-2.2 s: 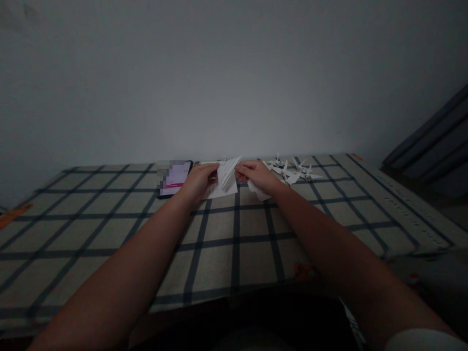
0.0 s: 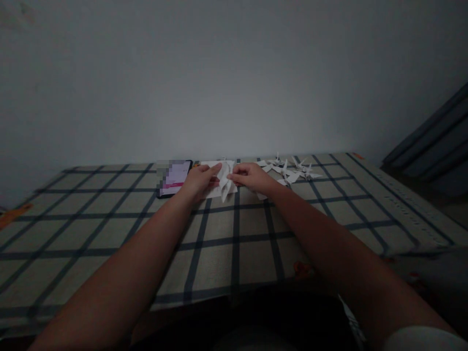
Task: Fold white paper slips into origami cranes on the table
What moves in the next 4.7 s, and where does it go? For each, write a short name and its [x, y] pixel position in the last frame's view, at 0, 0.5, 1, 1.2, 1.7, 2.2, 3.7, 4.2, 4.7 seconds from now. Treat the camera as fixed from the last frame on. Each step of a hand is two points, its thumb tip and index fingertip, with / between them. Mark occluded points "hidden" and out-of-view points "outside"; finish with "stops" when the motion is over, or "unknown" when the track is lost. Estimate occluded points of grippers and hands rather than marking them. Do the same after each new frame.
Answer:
white printed paper slip: [225, 180] [226, 182] [223, 174] [224, 161] [223, 168] [233, 165] [219, 172] [220, 173] [227, 170]
left hand: [223, 164]/[217, 171] [224, 160]/[226, 170] [217, 172]/[223, 161] [216, 166]/[218, 155] [208, 158]/[216, 156] [230, 181]/[233, 159] unknown
right hand: [227, 177]/[234, 182] [223, 183]/[230, 185] [233, 167]/[239, 171] [239, 162]/[244, 167] [238, 164]/[238, 166] [240, 161]/[241, 164] [224, 180]/[226, 181] [229, 177]/[229, 179] [230, 179]/[227, 175]

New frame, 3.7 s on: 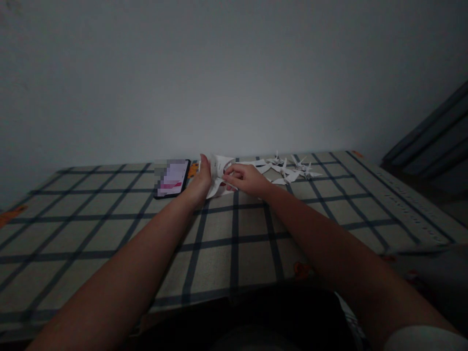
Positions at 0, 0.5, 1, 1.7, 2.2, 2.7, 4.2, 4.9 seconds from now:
white printed paper slip: [217, 172] [218, 173] [225, 170] [219, 168] [223, 175] [226, 178] [230, 178] [223, 166]
right hand: [223, 180]/[224, 180] [227, 176]/[227, 178] [229, 178]/[226, 174] [225, 177]/[224, 180] [228, 174]/[234, 180] [230, 167]/[234, 173] [233, 161]/[236, 166] [230, 167]/[233, 172]

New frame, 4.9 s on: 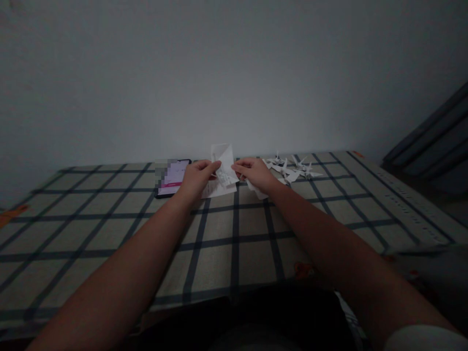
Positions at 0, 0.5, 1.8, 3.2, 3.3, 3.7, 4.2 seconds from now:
white printed paper slip: [224, 166] [221, 161] [226, 157] [226, 172] [226, 173] [228, 180] [228, 180]
left hand: [222, 163]/[217, 171] [220, 164]/[217, 171] [230, 170]/[225, 176] [223, 163]/[222, 170] stops

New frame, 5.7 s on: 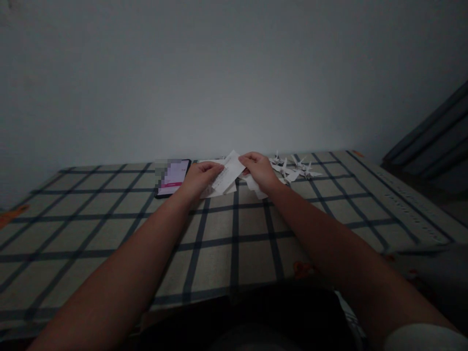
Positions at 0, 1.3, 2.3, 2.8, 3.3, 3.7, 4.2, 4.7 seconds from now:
white printed paper slip: [229, 172] [230, 172] [228, 171] [227, 169] [231, 157] [228, 171] [228, 175] [229, 169]
left hand: [226, 168]/[224, 170] [223, 171]/[222, 170] [226, 173]/[226, 172] [215, 167]/[215, 168] [219, 160]/[221, 164] [223, 166]/[222, 171] [227, 167]/[225, 170] [227, 167]/[224, 172]
right hand: [238, 158]/[240, 162] [243, 163]/[241, 165] [230, 172]/[229, 171] [239, 164]/[240, 166] [243, 155]/[242, 157] [235, 162]/[238, 170] [233, 161]/[232, 168] [237, 160]/[241, 153]

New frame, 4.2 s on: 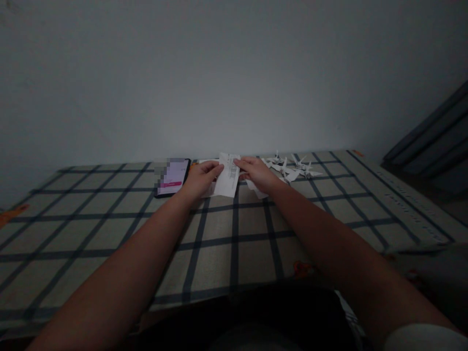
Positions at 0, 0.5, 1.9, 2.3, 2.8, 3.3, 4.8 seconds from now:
white printed paper slip: [228, 175] [229, 168] [233, 174] [231, 174] [231, 174] [230, 168] [226, 160]
left hand: [227, 166]/[225, 170] [227, 166]/[223, 172] [229, 173]/[229, 179] [228, 172]/[227, 178] [228, 172]/[228, 177] [226, 167]/[227, 169] [225, 168]/[218, 173]
right hand: [232, 160]/[232, 167] [237, 159]/[240, 152] [231, 166]/[232, 168] [235, 158]/[238, 163] [238, 151]/[245, 163] [230, 166]/[232, 170] [228, 179]/[233, 184]

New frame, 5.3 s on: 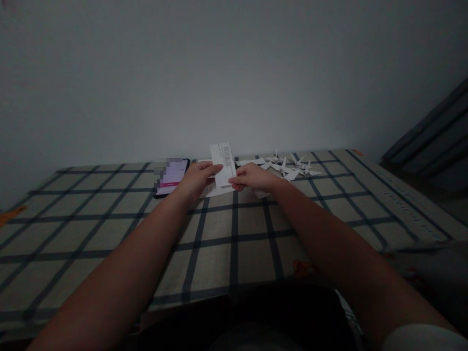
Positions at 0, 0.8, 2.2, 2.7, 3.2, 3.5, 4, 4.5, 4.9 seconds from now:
white printed paper slip: [223, 165] [227, 175] [225, 177] [226, 178] [226, 179] [224, 180] [223, 182] [224, 169] [226, 161]
left hand: [225, 167]/[222, 170] [228, 169]/[224, 178] [226, 173]/[221, 181] [226, 174]/[221, 183] [225, 175]/[219, 184] [225, 175]/[215, 186] [224, 176]/[210, 187] [222, 168]/[217, 178] [231, 174]/[230, 162]
right hand: [228, 182]/[234, 187] [229, 167]/[232, 171] [234, 157]/[234, 164] [234, 181]/[237, 185] [236, 176]/[239, 178] [240, 174]/[244, 179] [239, 174]/[245, 180] [234, 167]/[232, 170] [226, 167]/[224, 166]

